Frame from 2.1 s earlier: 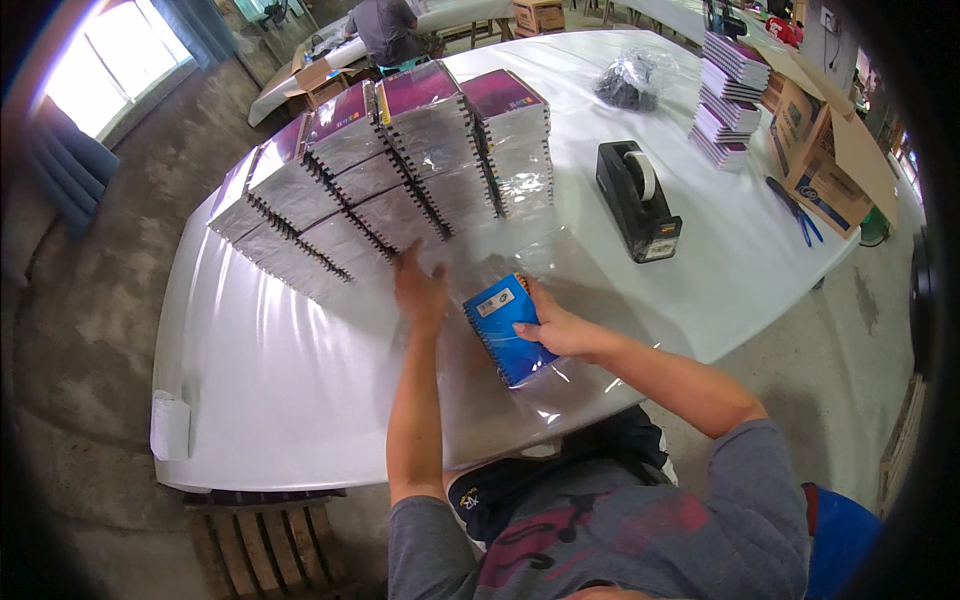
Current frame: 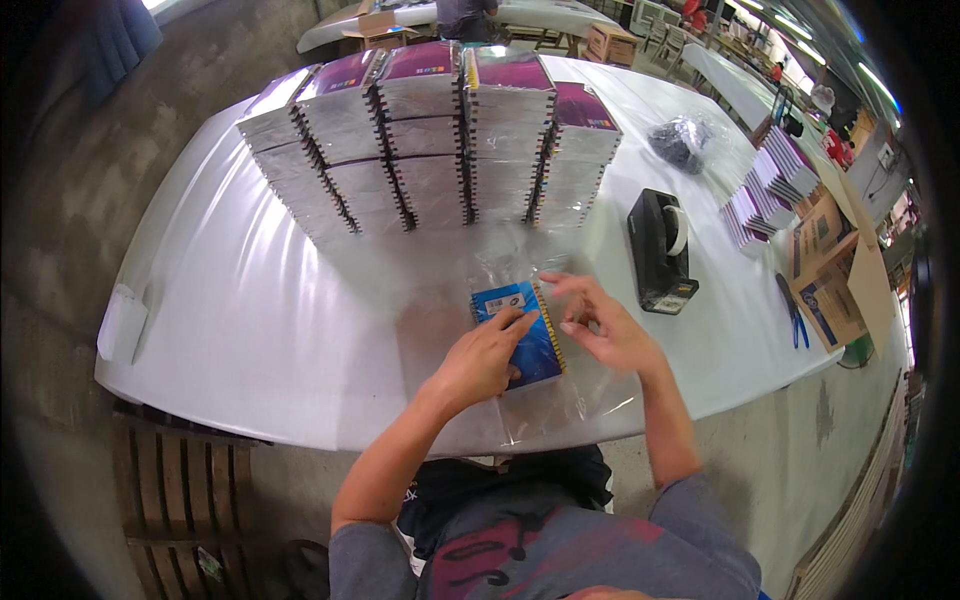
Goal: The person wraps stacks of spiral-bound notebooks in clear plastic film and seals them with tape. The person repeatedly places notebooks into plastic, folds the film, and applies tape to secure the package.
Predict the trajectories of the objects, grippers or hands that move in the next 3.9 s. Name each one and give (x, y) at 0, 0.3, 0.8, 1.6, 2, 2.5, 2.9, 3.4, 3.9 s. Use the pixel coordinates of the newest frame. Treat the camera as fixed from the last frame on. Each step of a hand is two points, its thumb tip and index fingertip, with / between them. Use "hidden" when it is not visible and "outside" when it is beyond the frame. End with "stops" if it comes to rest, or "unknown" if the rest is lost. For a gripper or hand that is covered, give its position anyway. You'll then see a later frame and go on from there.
left hand: (513, 374)/(536, 314) (516, 367)/(515, 303) (550, 373)/(528, 305) (522, 328)/(509, 288) (513, 354)/(503, 302) stops
right hand: (561, 340)/(549, 308) (549, 324)/(516, 311) (544, 335)/(537, 323) (530, 339)/(479, 277) (578, 305)/(590, 242) (688, 260)/(679, 267) (697, 273)/(697, 262) (694, 301)/(697, 289) (509, 323)/(509, 240)

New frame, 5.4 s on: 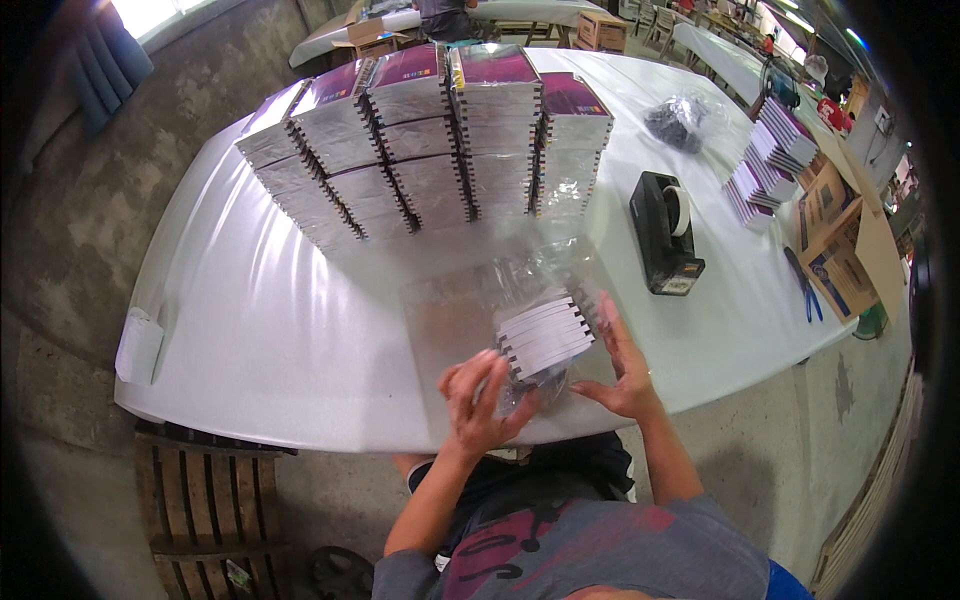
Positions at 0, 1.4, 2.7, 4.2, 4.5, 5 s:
clear plastic wrapping sheet: (540, 333) (538, 329) (549, 352) (545, 357) (545, 357) (541, 343)
left hand: (526, 389)/(495, 359) (493, 260)/(504, 227) (519, 430)/(553, 352) (156, 594)/(108, 560) (530, 411)/(529, 394) (544, 343)/(527, 305)
right hand: (571, 387)/(605, 302) (569, 368)/(553, 348) (691, 278)/(693, 277) (485, 534)/(456, 524) (611, 377)/(613, 326) (570, 356)/(566, 340)

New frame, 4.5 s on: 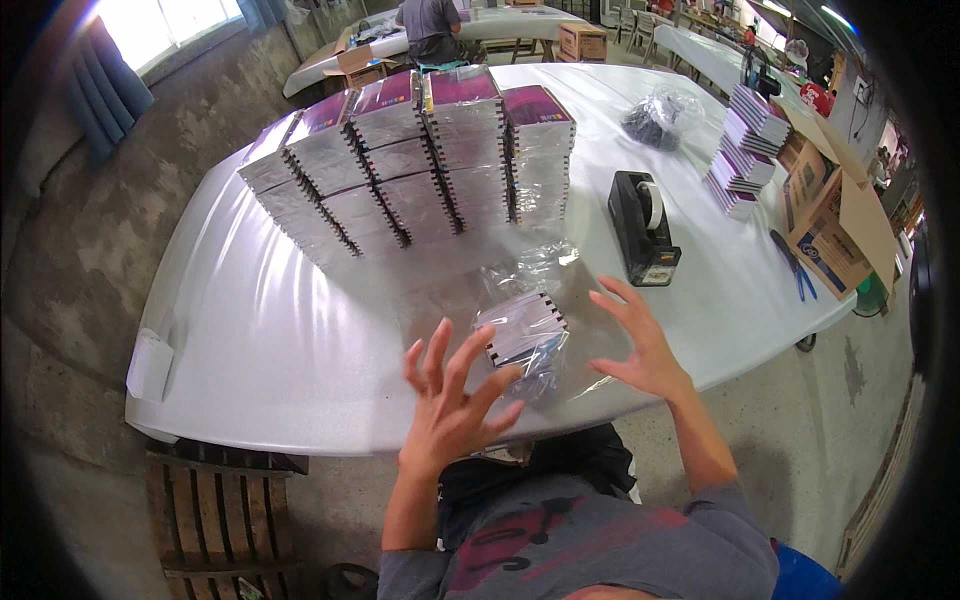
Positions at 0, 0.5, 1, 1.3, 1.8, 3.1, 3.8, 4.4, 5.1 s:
clear plastic wrapping sheet: (526, 345) (519, 332) (520, 327) (521, 325) (523, 333) (530, 333) (529, 333) (525, 331) (536, 337)
strip of clear tape: hidden hidden hidden hidden hidden hidden (698, 271) (528, 341) hidden
left hand: (514, 398)/(510, 379) (522, 331)/(503, 297) (517, 323)/(499, 305) (513, 293)/(508, 272) (508, 314)/(501, 306) (519, 362)/(529, 334) (522, 370)/(530, 338) (527, 366)/(515, 335) (534, 370)/(529, 306)
right hand: (593, 365)/(588, 314) (550, 346)/(546, 331) (535, 315)/(524, 283) (526, 310)/(515, 284) (527, 307)/(524, 302) (681, 231)/(671, 241) (705, 276)/(703, 277) (531, 343)/(525, 369) (531, 366)/(534, 383)

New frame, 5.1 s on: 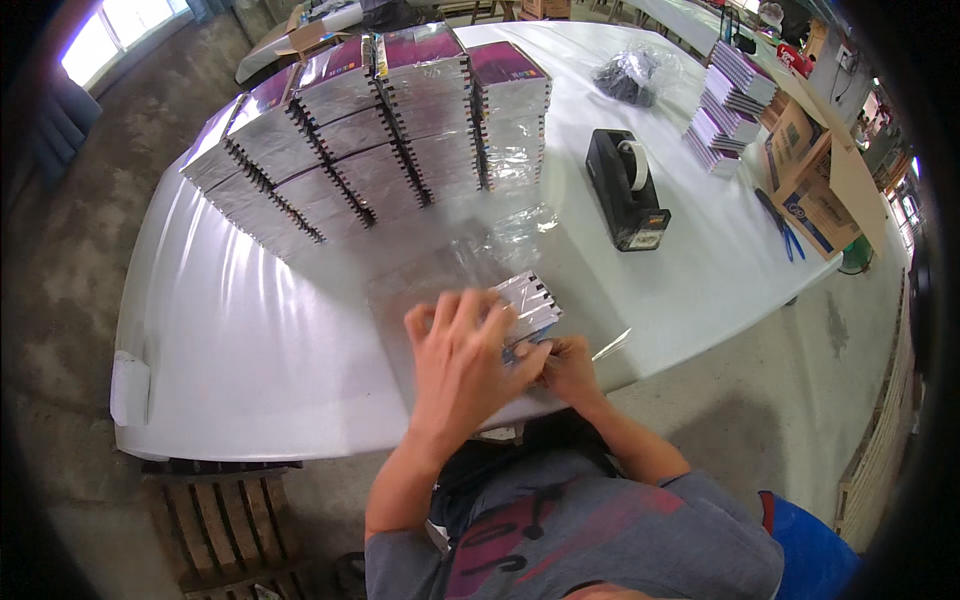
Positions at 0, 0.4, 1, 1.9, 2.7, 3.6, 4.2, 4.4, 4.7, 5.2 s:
stack of spiral notebooks with blue and purple covers: (518, 315) (529, 300) (490, 335) (495, 347) (503, 341) (506, 340) (505, 337) (505, 340) (504, 341) (491, 342)
clear plastic wrapping sheet: (519, 318) (529, 300) (489, 329) (497, 353) (507, 346) (509, 343) (508, 338) (508, 342) (507, 342) (491, 335)
left hand: (521, 355)/(509, 287) (518, 337)/(415, 250) (501, 379)/(470, 330) (478, 405)/(489, 340) (480, 402)/(510, 342) (472, 407)/(519, 342) (468, 412)/(521, 346) (467, 408)/(520, 342) (475, 404)/(518, 340) (500, 387)/(486, 324)
right hand: (516, 348)/(521, 364) (550, 363)/(497, 338) (552, 380)/(535, 299) (534, 399)/(501, 355) (521, 213)/(512, 197) (665, 202)/(655, 197) (606, 247)/(595, 205) (531, 297)/(500, 216) (547, 300)/(506, 218) (529, 365)/(515, 365)

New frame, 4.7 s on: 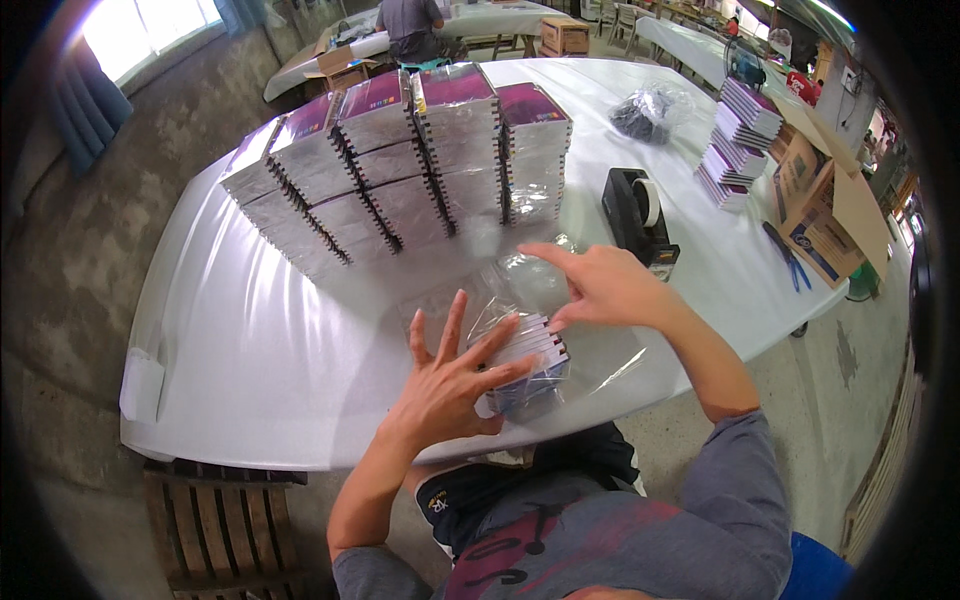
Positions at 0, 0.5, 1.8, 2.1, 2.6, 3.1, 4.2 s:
clear plastic wrapping sheet: (526, 366) (513, 358) (520, 354) (519, 343) (518, 347) (520, 348) (527, 358)
left hand: (492, 424)/(537, 364) (518, 407)/(510, 347) (522, 359)/(439, 284) (521, 349)/(438, 271) (520, 326)/(453, 260) (509, 338)/(503, 327) (512, 388)/(518, 357)
right hand: (566, 328)/(531, 250) (547, 387)/(535, 386) (543, 322)/(517, 283) (518, 312)/(503, 307) (527, 354)/(516, 304) (524, 327)/(524, 322) (670, 224)/(671, 237)

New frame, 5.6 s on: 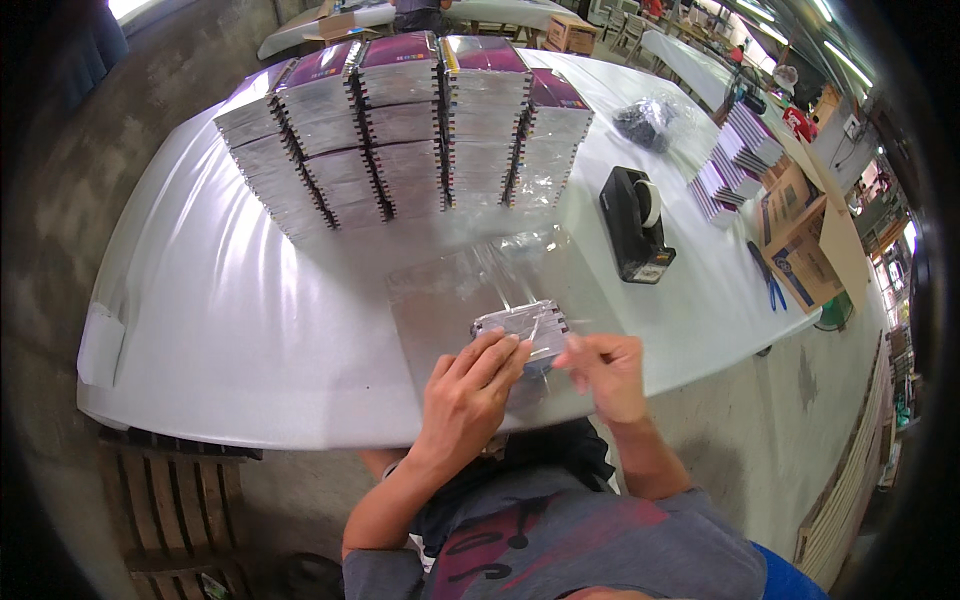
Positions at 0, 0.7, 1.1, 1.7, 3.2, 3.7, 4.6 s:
stack of spiral notebooks with blue and purple covers: (522, 339) (522, 339) (521, 346) (583, 323) (559, 69) stops
clear plastic wrapping sheet: (525, 339) (525, 340) (524, 346) (583, 323) (559, 69) stops
stack of purple spiral notebooks: (751, 138) (751, 138) (751, 138) (751, 138) (751, 138) (747, 132) (731, 142)
left hand: (512, 376)/(526, 344) (502, 383)/(527, 335) (513, 392)/(528, 324) (590, 426)/(603, 351) (621, 334)/(604, 269) (598, 351)/(598, 304) (608, 346)/(605, 288)
right hand: (567, 341)/(554, 360) (527, 359)/(513, 387) (517, 368)/(518, 392) (620, 325)/(591, 297) (712, 155)/(730, 130) (757, 170)/(755, 127) (744, 170)/(749, 133)

